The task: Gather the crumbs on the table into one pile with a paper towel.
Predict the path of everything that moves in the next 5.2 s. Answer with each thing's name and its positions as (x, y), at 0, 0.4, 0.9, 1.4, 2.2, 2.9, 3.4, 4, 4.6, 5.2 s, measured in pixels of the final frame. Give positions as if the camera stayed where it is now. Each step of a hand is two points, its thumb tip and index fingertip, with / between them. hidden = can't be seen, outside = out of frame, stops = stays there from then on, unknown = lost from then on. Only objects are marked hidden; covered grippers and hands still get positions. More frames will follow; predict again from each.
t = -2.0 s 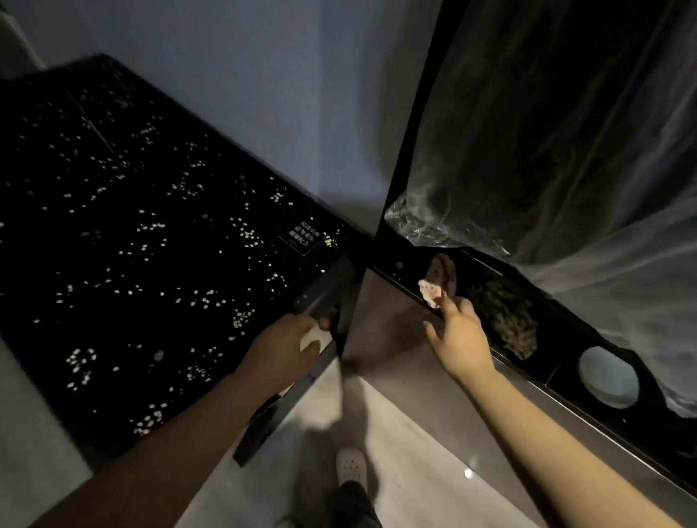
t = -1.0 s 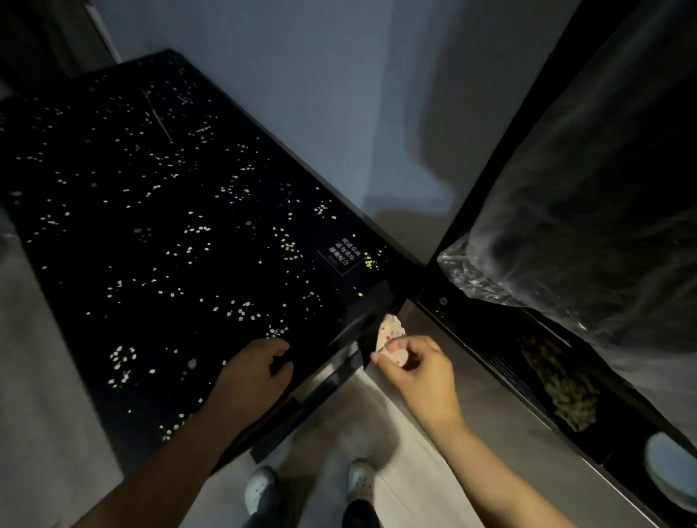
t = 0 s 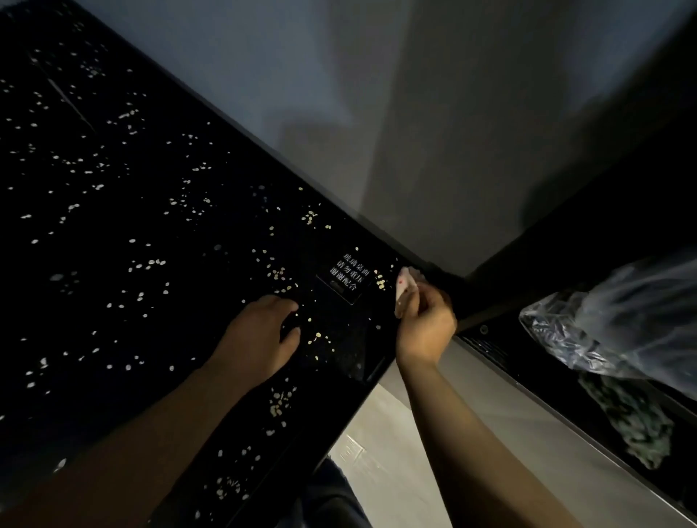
crumpled white and pink paper towel: (406, 286) (409, 285) (413, 283) (369, 312) (373, 318) (379, 333) (315, 370) (292, 394) (276, 418) (309, 450)
pale oat crumbs: (285, 386) (285, 386) (285, 386) (285, 386) (285, 386) (285, 386) (281, 396) (275, 400) (257, 430) (256, 411)
left hand: (300, 326)/(297, 300) (290, 322)/(276, 293) (282, 334)/(276, 296) (285, 337)/(278, 294) (280, 339)/(278, 292) (277, 339)/(278, 293) (275, 338)/(276, 292) (224, 421)/(234, 346) (224, 436)/(234, 344) (224, 436)/(235, 345)
right hand: (418, 289)/(416, 278) (417, 286)/(418, 276) (416, 293)/(415, 280) (373, 322)/(370, 311) (379, 331)/(378, 319) (385, 347)/(383, 333) (320, 380)/(317, 365) (293, 410)/(293, 393) (274, 434)/(276, 414) (300, 474)/(306, 448)

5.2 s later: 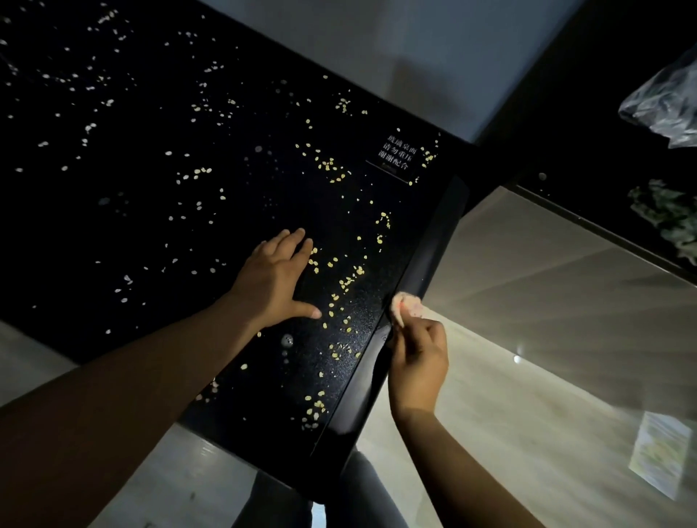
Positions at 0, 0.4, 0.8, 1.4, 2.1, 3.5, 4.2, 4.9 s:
crumpled white and pink paper towel: (405, 307) (420, 287) (370, 315) (394, 368) (393, 351) (363, 394) (299, 422) (300, 417)
left hand: (324, 312)/(310, 233) (323, 306)/(305, 234) (281, 337)/(264, 276) (275, 338)/(267, 269) (275, 336)/(267, 267) (231, 374)/(245, 310) (223, 389)/(239, 320) (217, 352)/(238, 317)
right hand: (398, 331)/(399, 309) (428, 304)/(422, 292) (374, 336)/(366, 321) (386, 390)/(389, 366) (388, 367)/(393, 351) (349, 418)/(358, 397) (285, 449)/(298, 423) (295, 439)/(305, 420)

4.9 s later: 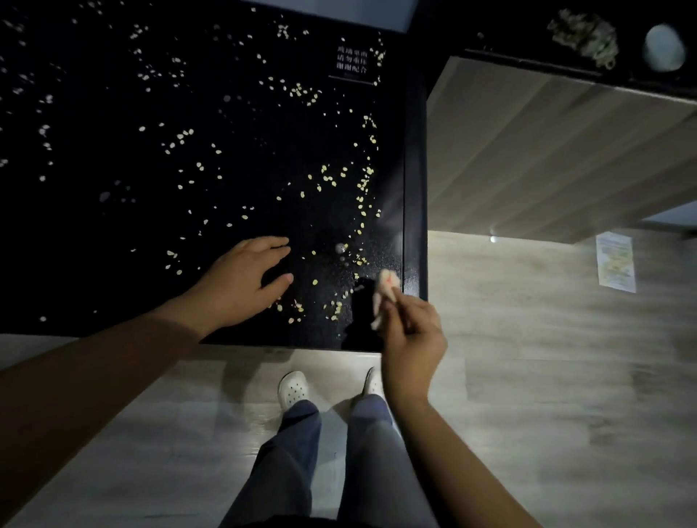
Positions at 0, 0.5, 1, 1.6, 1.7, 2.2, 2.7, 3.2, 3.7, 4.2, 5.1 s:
crumpled white and pink paper towel: (386, 290) (420, 187) (397, 47) (373, 46) (377, 66) (378, 45) (389, 49) (375, 97) (368, 100) (379, 114) (379, 144)
pale oat crumbs: (363, 191) (363, 191) (363, 191) (363, 191) (365, 184) (367, 165) (367, 165) (366, 178) (363, 191) (344, 189) (344, 189)
left hand: (292, 272)/(290, 244) (307, 221)/(305, 196) (324, 132)/(310, 102) (327, 127)/(307, 111) (328, 126)/(307, 111) (327, 130)/(308, 113) (329, 130)/(308, 112) (329, 131)/(307, 113) (325, 138)/(306, 118) (306, 166)/(286, 139) (306, 185)/(284, 139)
right hand: (389, 306)/(391, 289) (427, 200)/(423, 185) (408, 57)/(401, 46) (384, 61)/(377, 53) (391, 79)/(382, 71) (388, 55)/(381, 48) (404, 60)/(396, 50) (388, 109)/(379, 101) (375, 122)/(369, 106) (385, 142)/(378, 122) (387, 160)/(383, 143)

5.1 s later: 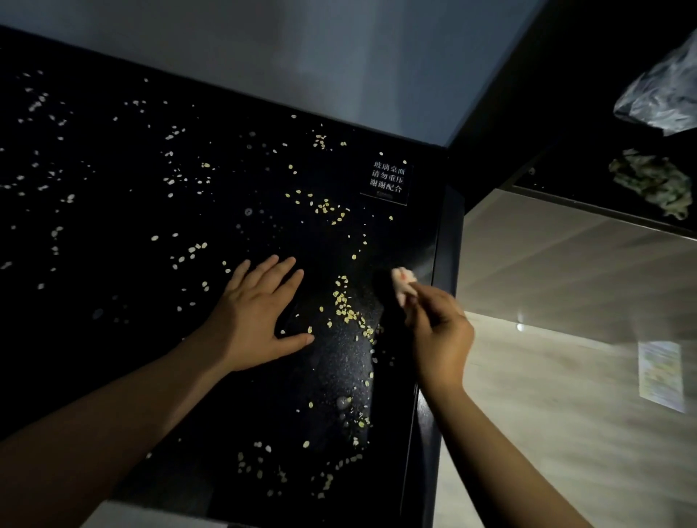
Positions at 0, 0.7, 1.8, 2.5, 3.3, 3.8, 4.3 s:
crumpled white and pink paper towel: (403, 284) (409, 327) (406, 388) (393, 406) (353, 450) (350, 476) (338, 428)
pale oat crumbs: (351, 312) (351, 312) (351, 312) (351, 312) (348, 333) (342, 334) (342, 334)
left hand: (312, 334)/(300, 265) (294, 367)/(280, 289) (294, 370)/(281, 286) (292, 370)/(283, 286) (271, 378)/(288, 297) (270, 378)/(287, 298) (265, 358)/(286, 295)
right hand: (410, 303)/(407, 285) (403, 356)/(404, 333) (413, 398)/(412, 384) (393, 424)/(396, 414) (334, 463)/(342, 456) (331, 493)/(340, 484) (338, 445)/(346, 436)

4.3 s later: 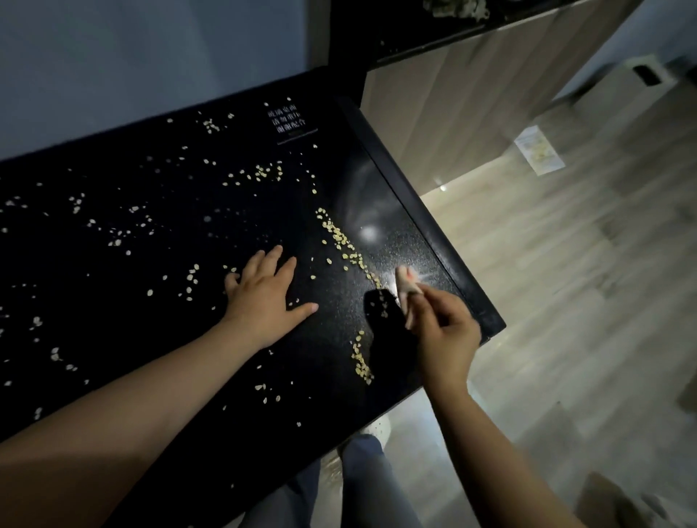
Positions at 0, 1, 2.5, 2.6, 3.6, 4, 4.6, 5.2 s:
crumpled white and pink paper towel: (406, 286) (304, 77) (315, 104) (311, 94) (293, 165) (327, 119) (282, 139) (296, 154)
left hand: (319, 299)/(293, 251) (259, 195)/(232, 185) (257, 194)/(232, 186) (256, 188)/(232, 186) (257, 197)/(230, 186) (257, 199)/(230, 186) (257, 203)/(230, 185) (268, 235)/(232, 198)
right hand: (414, 297)/(415, 284) (304, 76)/(303, 80) (330, 112)/(317, 104) (319, 99)/(308, 86) (301, 167)/(292, 163) (327, 122)/(324, 122) (286, 146)/(280, 142) (301, 161)/(295, 154)

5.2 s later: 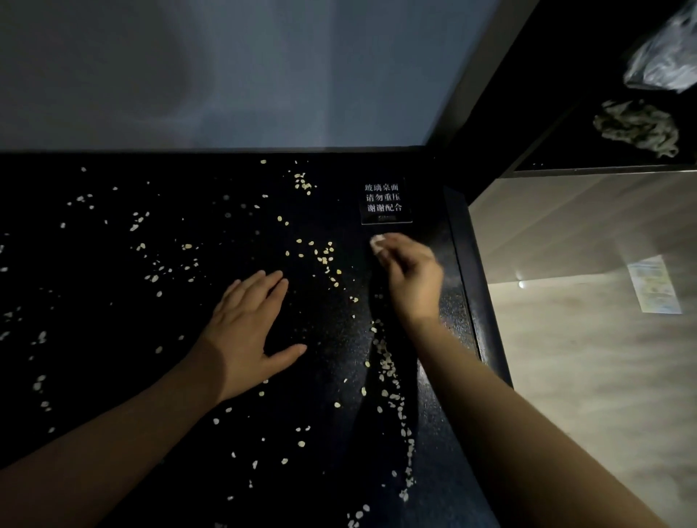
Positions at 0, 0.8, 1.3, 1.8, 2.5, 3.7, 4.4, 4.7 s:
crumpled white and pink paper towel: (377, 244) (360, 307) (344, 350) (379, 364) (340, 445) outside (290, 460) (368, 361)
pale oat crumbs: (388, 370) (379, 386) (340, 368) (344, 381) (337, 396) (331, 441) (289, 449) (276, 463)
left hand: (304, 345)/(287, 274) (300, 362)/(286, 289) (294, 374)/(282, 298) (276, 434)/(272, 336) (274, 433)/(271, 346) outside/(180, 448) (168, 451)/(168, 372) (164, 456)/(170, 378)
right hand: (378, 254)/(375, 244) (365, 313)/(359, 299) (348, 363)/(345, 348) (373, 381)/(376, 359) (337, 459)/(337, 436) outside/(327, 526) (289, 464)/(292, 442) (363, 372)/(373, 353)

